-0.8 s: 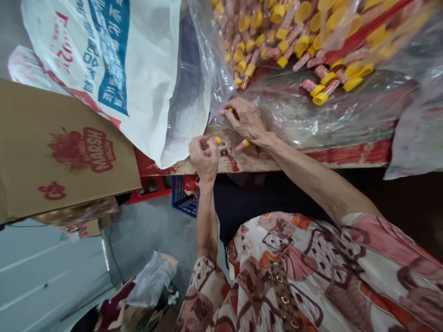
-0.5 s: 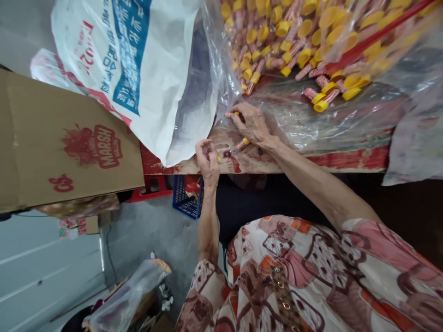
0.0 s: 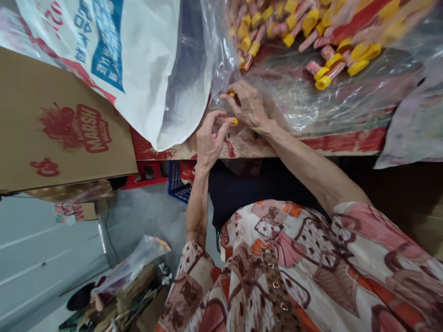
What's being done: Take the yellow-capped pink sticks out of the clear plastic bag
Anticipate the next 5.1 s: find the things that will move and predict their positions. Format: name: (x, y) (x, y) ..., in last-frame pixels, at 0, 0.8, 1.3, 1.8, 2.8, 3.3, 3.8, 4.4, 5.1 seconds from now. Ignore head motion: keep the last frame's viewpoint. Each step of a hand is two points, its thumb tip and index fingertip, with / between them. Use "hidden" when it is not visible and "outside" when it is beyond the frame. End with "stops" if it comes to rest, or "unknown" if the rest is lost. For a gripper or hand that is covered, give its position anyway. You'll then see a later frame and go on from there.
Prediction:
yellow-capped pink stick: (226, 160) (244, 181) hidden hidden hidden hidden hidden hidden hidden
yellow-capped pink stick: (232, 121) (248, 174) hidden hidden hidden hidden hidden hidden hidden
yellow-capped pink stick: (228, 95) (234, 89) (231, 94) (227, 93) (225, 114) (235, 125) (238, 128) hidden hidden
left hand: (234, 121)/(229, 117) (247, 167)/(246, 174) (215, 154)/(220, 153) (183, 74)/(184, 81) (204, 110)/(205, 108) (225, 124)/(228, 123) (232, 125)/(234, 129) (230, 138)/(235, 137) unknown
right hand: (225, 95)/(225, 96) (233, 90)/(231, 91) (226, 92)/(227, 99) (223, 91)/(224, 99) (228, 105)/(234, 105) (224, 100)/(229, 111) unknown

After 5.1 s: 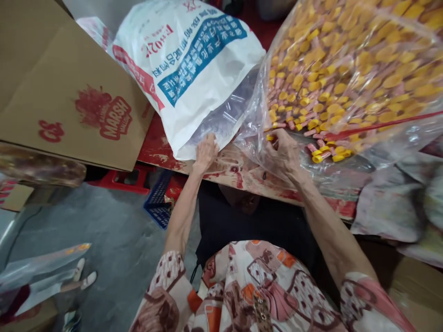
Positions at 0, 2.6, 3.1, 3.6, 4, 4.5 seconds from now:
yellow-capped pink stick: (271, 137) hidden hidden (245, 172) (243, 192) hidden

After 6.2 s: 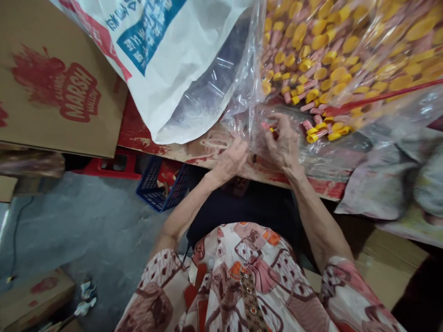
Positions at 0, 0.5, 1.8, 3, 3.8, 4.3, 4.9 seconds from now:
yellow-capped pink stick: (269, 128) (254, 137) (242, 147) hidden (220, 179) hidden hidden
yellow-capped pink stick: hidden hidden hidden hidden hidden (276, 108) (237, 137)
left hand: (245, 151)/(247, 153) (240, 153)/(245, 151) (239, 146)/(237, 146) (239, 155)/(240, 157) (221, 157)/(224, 156) (218, 109)/(218, 96) (235, 134)/(231, 136)
right hand: (264, 126)/(264, 119) (259, 140)/(250, 134) (246, 144)/(244, 144) unknown

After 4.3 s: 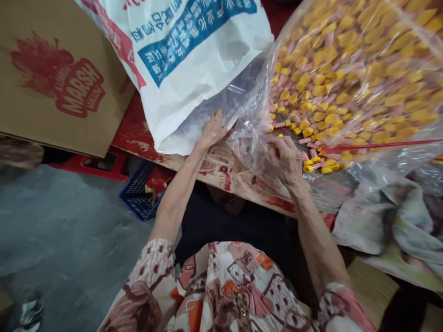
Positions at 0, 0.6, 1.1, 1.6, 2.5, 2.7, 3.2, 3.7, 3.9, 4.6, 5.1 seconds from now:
yellow-capped pink stick: (278, 137) (241, 159) hidden hidden hidden hidden hidden (228, 173) (220, 176) hidden hidden
yellow-capped pink stick: hidden (281, 143) (274, 143) (256, 155) (260, 154) (264, 154) (266, 151) (247, 156) (236, 161) (237, 159) (233, 186)
left hand: (223, 127)/(224, 116) (239, 156)/(235, 156) (247, 165)/(252, 165) (237, 172)/(238, 172) (240, 170)/(237, 175) (231, 164)/(233, 164) (222, 130)/(222, 123) (232, 153)/(231, 153) (232, 157)/(230, 158) (233, 157)/(234, 157) (239, 168)/(237, 169)
right hand: (270, 149)/(263, 147) (248, 154)/(247, 150) (274, 147)/(272, 138) (254, 157)/(254, 156) (255, 154)/(254, 158) (257, 154)/(256, 156) (260, 154)/(256, 155) (254, 148)/(247, 155) (254, 157)/(247, 161) (295, 131)/(290, 125) (288, 136)/(284, 132)

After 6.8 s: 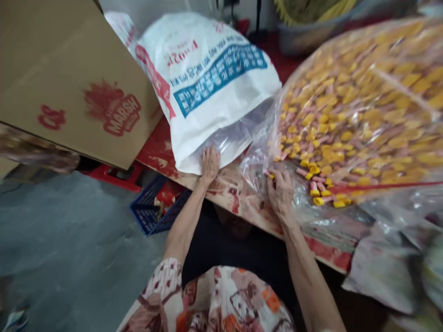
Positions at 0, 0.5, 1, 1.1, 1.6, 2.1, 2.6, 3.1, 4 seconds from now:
yellow-capped pink stick: (269, 174) (263, 171) (259, 178) (259, 180) (255, 187) hidden hidden hidden hidden
yellow-capped pink stick: hidden hidden hidden hidden hidden (305, 172) (271, 177) (270, 179) (273, 180)
left hand: (218, 150)/(216, 145) (219, 148)/(223, 146) (223, 160)/(233, 151) (222, 160)/(231, 152) (249, 187)/(255, 183) (262, 188)/(269, 188) (254, 194)/(267, 185) (240, 191)/(248, 188) (223, 150)/(227, 146)
right hand: (270, 176)/(264, 173) (264, 171)/(261, 171) (274, 175)/(271, 176) (270, 176)/(268, 178) (257, 184)/(257, 183) (305, 177)/(300, 170) (269, 176)/(268, 174) (267, 179)/(266, 178) (267, 181)/(264, 177)

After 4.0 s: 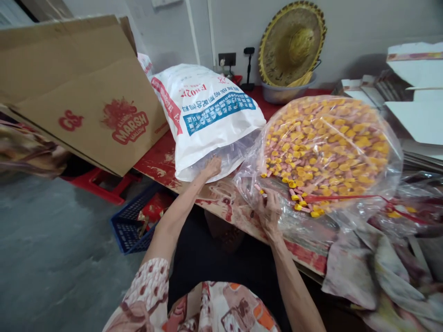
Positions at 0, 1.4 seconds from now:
left hand: (220, 166)/(223, 163) (244, 200)/(249, 196)
right hand: (257, 193)/(254, 190) (264, 179)/(262, 176)

